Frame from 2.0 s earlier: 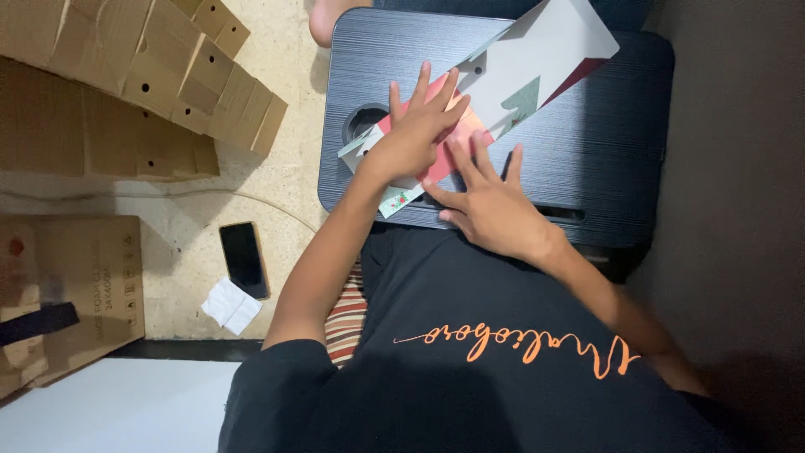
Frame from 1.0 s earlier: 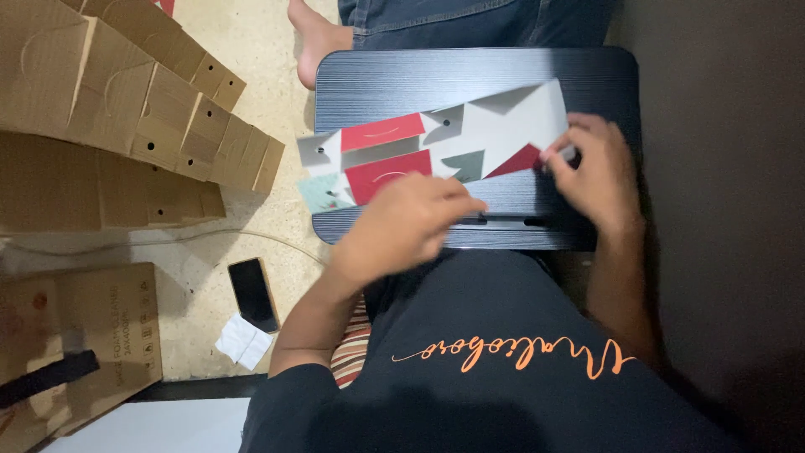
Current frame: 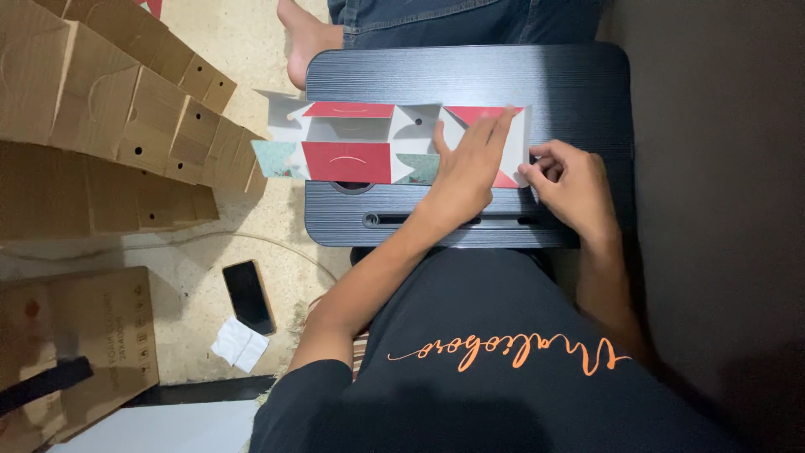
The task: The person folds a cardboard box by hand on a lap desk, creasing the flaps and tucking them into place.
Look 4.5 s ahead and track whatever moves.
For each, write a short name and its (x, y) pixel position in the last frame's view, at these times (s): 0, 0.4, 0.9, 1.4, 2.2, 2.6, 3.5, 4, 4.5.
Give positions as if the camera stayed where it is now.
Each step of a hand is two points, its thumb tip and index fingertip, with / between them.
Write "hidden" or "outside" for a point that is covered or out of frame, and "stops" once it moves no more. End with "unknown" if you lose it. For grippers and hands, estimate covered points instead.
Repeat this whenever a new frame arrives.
red and green floral cardboard box: (400, 146) (396, 142) (393, 139) (396, 129) (400, 128) (411, 119) (428, 117) (461, 111) (486, 112)
left hand: (474, 182)/(511, 110) (477, 184)/(500, 161) (519, 169)/(500, 151) (522, 169)/(510, 135) (523, 168)/(511, 134) (521, 177)/(525, 149) (364, 140)/(335, 119) (398, 135)/(400, 145) (436, 152)/(434, 159)
right hand: (527, 168)/(528, 149) (523, 169)/(519, 152) (519, 170)/(514, 162) (524, 142)/(532, 140) (530, 88)/(542, 89) (529, 96)/(534, 88) (464, 184)/(474, 146) (507, 136)/(503, 133) (497, 132)/(493, 119)

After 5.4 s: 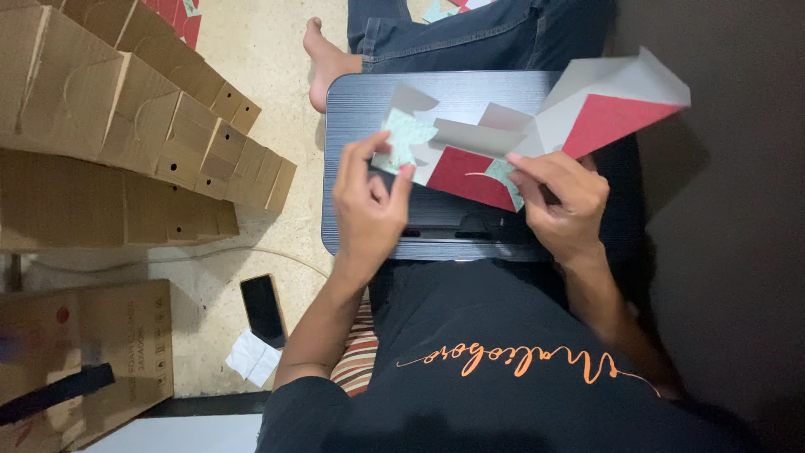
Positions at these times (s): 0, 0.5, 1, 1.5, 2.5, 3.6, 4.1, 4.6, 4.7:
red and green floral cardboard box: (509, 148) (504, 154) (502, 155) (506, 138) (464, 98) (477, 179) (478, 206) stops
left hand: (409, 167)/(387, 136) (422, 171)/(411, 151) (451, 187)/(443, 158) (470, 211)/(473, 176) (504, 146)/(514, 117) (493, 187)/(501, 172) (492, 220)/(493, 148) (467, 202)/(475, 145) (466, 204)/(478, 149)
right hand: (511, 166)/(507, 162) (511, 165)/(507, 157) (489, 179)/(484, 178) (500, 167)/(493, 165) (491, 169)/(504, 142) (510, 178)/(509, 160) (534, 199)/(539, 163) (520, 203)/(516, 191) (517, 204)/(513, 196)

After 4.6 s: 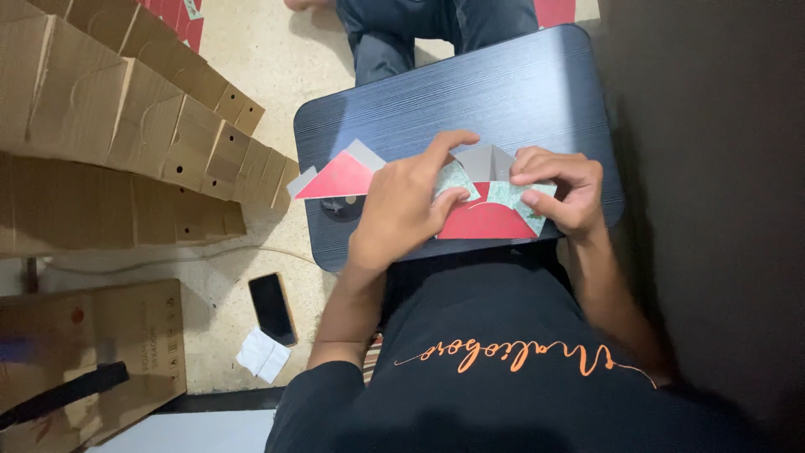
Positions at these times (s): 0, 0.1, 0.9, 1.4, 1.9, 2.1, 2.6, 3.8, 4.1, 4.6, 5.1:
red and green floral cardboard box: (475, 195) (477, 197) (477, 195) (476, 191) (492, 145) (486, 137) (478, 137) (464, 161) (469, 179) stops
dark wood-grain lap desk: (455, 148) (455, 148) (455, 148) (455, 148) (455, 148) (444, 163) (466, 157) (453, 157) stops
left hand: (465, 195)/(472, 137) (465, 197)/(475, 140) (476, 199)/(484, 129) (451, 238)/(510, 155) (325, 179)/(312, 166) (319, 169)/(289, 151) (341, 137)/(311, 105) (425, 128)/(425, 88) (436, 173)/(440, 129) (432, 176)/(437, 127) (426, 185)/(437, 137)
right hand: (520, 195)/(516, 183) (517, 196)/(513, 188) (532, 205)/(521, 192) (517, 198)/(516, 194) (517, 188)/(516, 191) (514, 183)/(509, 194) (501, 183)/(494, 193) (550, 140)/(555, 108) (518, 152)/(532, 105) (514, 148)/(510, 124) (515, 153)/(510, 127)

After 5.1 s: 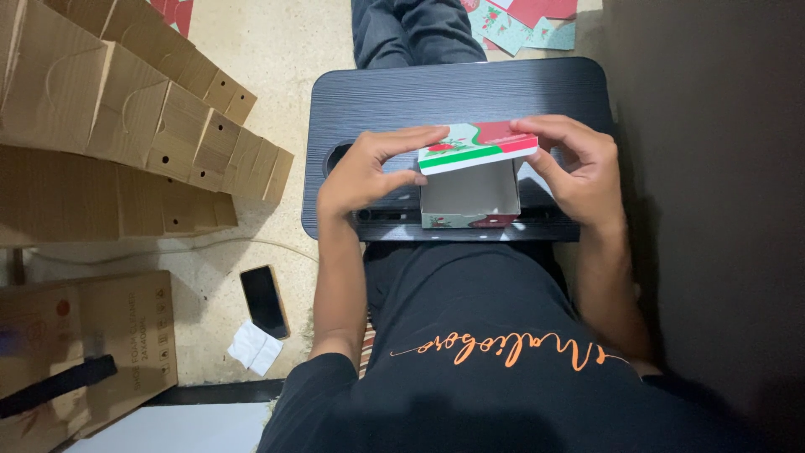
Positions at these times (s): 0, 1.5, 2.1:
red and green floral cardboard box: (472, 172) (468, 160) (471, 155)
left hand: (431, 180)/(443, 131) (430, 189)/(432, 180) (425, 185)/(424, 181)
right hand: (523, 148)/(518, 121) (509, 191)/(509, 177) (506, 194)/(507, 189)

